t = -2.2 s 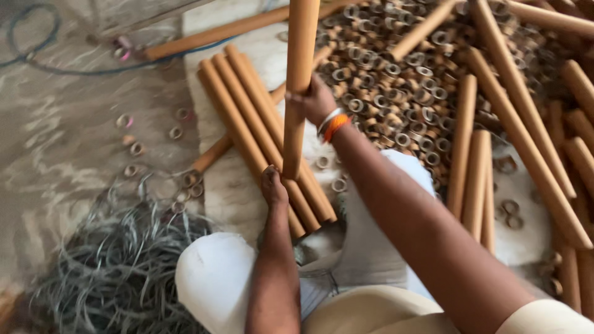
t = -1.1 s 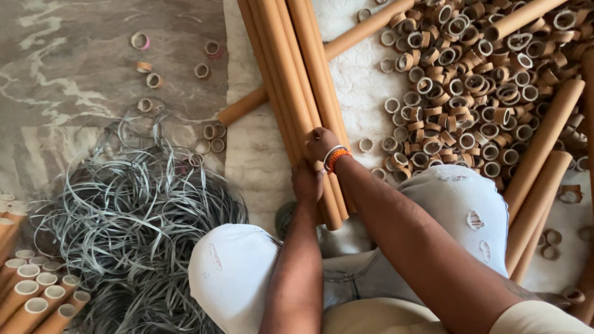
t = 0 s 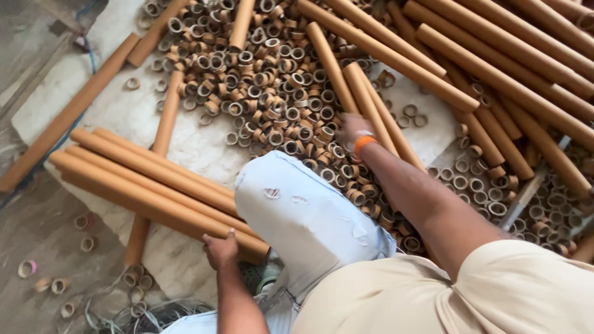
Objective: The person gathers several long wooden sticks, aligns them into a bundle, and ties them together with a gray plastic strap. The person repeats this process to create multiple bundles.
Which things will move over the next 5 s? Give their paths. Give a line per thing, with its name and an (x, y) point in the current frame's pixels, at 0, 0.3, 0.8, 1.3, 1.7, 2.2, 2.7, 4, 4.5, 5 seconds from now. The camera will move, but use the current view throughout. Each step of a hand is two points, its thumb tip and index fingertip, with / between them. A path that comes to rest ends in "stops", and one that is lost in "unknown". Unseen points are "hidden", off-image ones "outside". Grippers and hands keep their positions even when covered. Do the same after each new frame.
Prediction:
bundle of cardboard tubes: (158, 193) (157, 188) (155, 195) (139, 220) (147, 208) (143, 198) (137, 202) (146, 193) (146, 192) (152, 197)
long cardboard tube: (382, 139) (389, 168) (225, 86) (136, 190) (150, 192) (154, 183) (129, 195) hidden hidden hidden
long cardboard tube: (343, 97) (343, 97) (343, 97) (343, 97) (343, 97) (343, 97) (343, 97) (321, 114) (322, 112) (210, 94)
left hand: (234, 231)/(206, 237) (236, 223)/(215, 224) (226, 207)/(215, 201) (220, 216)/(201, 211) (224, 226)/(215, 227) (207, 224)/(192, 231) (196, 221)/(186, 219) (220, 221)/(212, 219) (221, 217)/(213, 215) (220, 216)/(215, 214)
right hand: (336, 133)/(341, 118) (387, 193)/(401, 180) (254, 130)/(251, 110) (160, 218)/(166, 200) (216, 229)/(204, 217) (209, 212)/(216, 202) (138, 218)/(140, 205) (325, 181)/(335, 174) (340, 183)/(353, 171) (266, 131)/(269, 124)

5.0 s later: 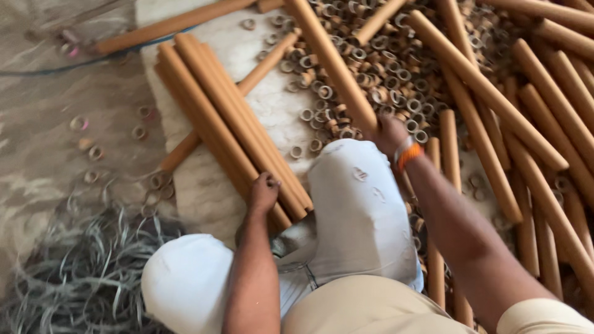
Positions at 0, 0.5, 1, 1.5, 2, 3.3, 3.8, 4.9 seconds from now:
bundle of cardboard tubes: (232, 135) (227, 147) (226, 140) (231, 139) (233, 135) (227, 126) (220, 131) (231, 142)
long cardboard tube: (339, 74) (218, 118) (215, 125) (220, 130) hidden hidden hidden hidden
gray plastic strap: hidden hidden hidden hidden hidden hidden (179, 285) (208, 157)
left hand: (277, 182)/(272, 178) (235, 165)/(240, 166) (248, 165)/(239, 163) (248, 166)/(239, 163) (213, 144)/(202, 135) (190, 280)/(192, 283) (184, 279)/(183, 280) (162, 242)/(158, 239)
right hand: (369, 130)/(372, 126) (239, 156)/(249, 149) (256, 180)/(260, 168) (257, 167)/(260, 164) (255, 176)/(258, 169) (248, 190)/(252, 182) (243, 196)/(245, 190) (307, 59)/(297, 88)

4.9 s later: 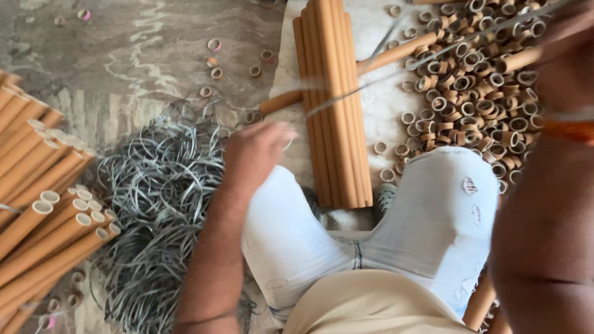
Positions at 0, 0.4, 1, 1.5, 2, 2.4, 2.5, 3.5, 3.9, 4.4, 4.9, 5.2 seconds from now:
bundle of cardboard tubes: (332, 107) (332, 107) (332, 107) (332, 107) (332, 107) (336, 111) (336, 116) (342, 63) (354, 79) (362, 104) (360, 93) (354, 88)
gray plastic strap: (390, 76) (376, 86) (365, 93) (340, 105) (336, 120) (336, 136) (336, 141) (340, 164) hidden hidden hidden hidden
left hand: (291, 133)/(288, 130) (192, 59)/(175, 35) (342, 86)/(349, 85) (291, 107)/(295, 106) (295, 119)/(300, 121) (308, 122)/(319, 122) (310, 124)/(321, 125) (308, 89)/(319, 90) (313, 85)/(319, 82) (327, 80)/(330, 78) (324, 81)/(327, 81) (319, 79)/(321, 79)

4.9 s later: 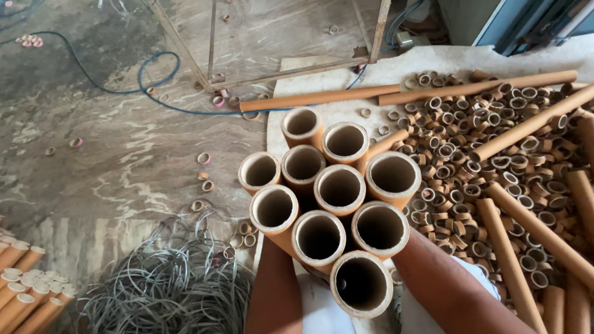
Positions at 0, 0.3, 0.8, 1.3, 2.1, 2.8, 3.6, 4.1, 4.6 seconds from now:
bundle of cardboard tubes: (332, 209) (325, 204) (316, 189) (284, 183) (325, 215) (329, 200) (305, 180) (315, 181) (319, 186)
gray plastic strap: hidden hidden hidden (327, 256) (333, 263) (339, 270) (328, 252) (325, 262) (324, 262)
left hand: (296, 190)/(299, 188) (291, 189)/(294, 187) (304, 287)/(271, 230) (283, 254)/(265, 207) (335, 300)/(298, 260) (309, 275)/(302, 269) (324, 257)/(319, 254) (367, 319)/(355, 311) (304, 278)/(303, 280)
right hand: (336, 188)/(333, 176) (338, 185)/(336, 174) (368, 239)/(360, 204) (341, 263)/(352, 218) (350, 281)/(368, 243) (359, 259)/(370, 250) (341, 257)/(339, 263) (331, 263)/(329, 271) (333, 268)/(337, 272)

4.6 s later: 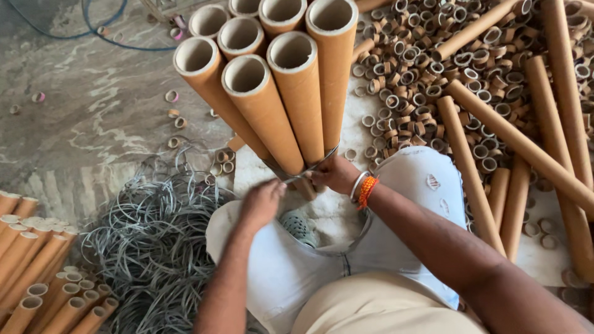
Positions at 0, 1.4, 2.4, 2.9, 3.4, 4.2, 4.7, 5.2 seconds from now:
bundle of cardboard tubes: (283, 93) (295, 90) (297, 92) (291, 85) (292, 84) (299, 85) (300, 87) (296, 90)
left hand: (284, 189)/(284, 193) (279, 162)/(280, 163) (282, 159)/(286, 167) (280, 152)/(290, 153) (282, 152)/(289, 155) (287, 154)/(290, 158) (286, 167)/(284, 170) (272, 186)/(265, 186)
right hand: (309, 177)/(314, 181) (316, 174)/(320, 174) (326, 164)/(331, 164) (318, 149)/(320, 145) (330, 156)/(337, 158) (320, 177)/(317, 168) (280, 193)/(274, 196) (317, 166)/(315, 168)

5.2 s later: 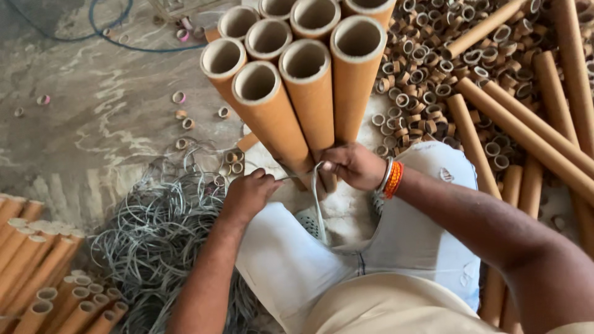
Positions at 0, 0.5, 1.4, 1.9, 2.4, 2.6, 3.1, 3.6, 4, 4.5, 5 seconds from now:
bundle of cardboard tubes: (302, 93) (268, 94) (267, 80) (263, 73) (273, 69) (272, 77) (261, 78) (261, 67) (258, 66) stops
gray plastic strap: (314, 171) (291, 172) (320, 145) (319, 137) (312, 142) (323, 143) (316, 143) (316, 143) (323, 139) (320, 139) (315, 141)
left hand: (278, 190)/(272, 190) (278, 203)/(273, 204) (340, 168)/(336, 170) (329, 170)/(324, 177) (323, 162)/(330, 170) (326, 164)/(334, 169) (338, 174)/(336, 173) (314, 158)/(323, 171) (321, 149)/(329, 144) (326, 160)/(319, 156) (286, 173)/(278, 181)
right hand: (324, 169)/(323, 171) (307, 157)/(309, 159) (340, 59)/(333, 68) (333, 65)/(332, 67) (327, 145)/(319, 143) (343, 203)/(330, 196) (329, 141)/(326, 140) (330, 157)/(321, 149) (337, 140)/(335, 139) (332, 160)/(331, 152) (338, 127)/(343, 123)

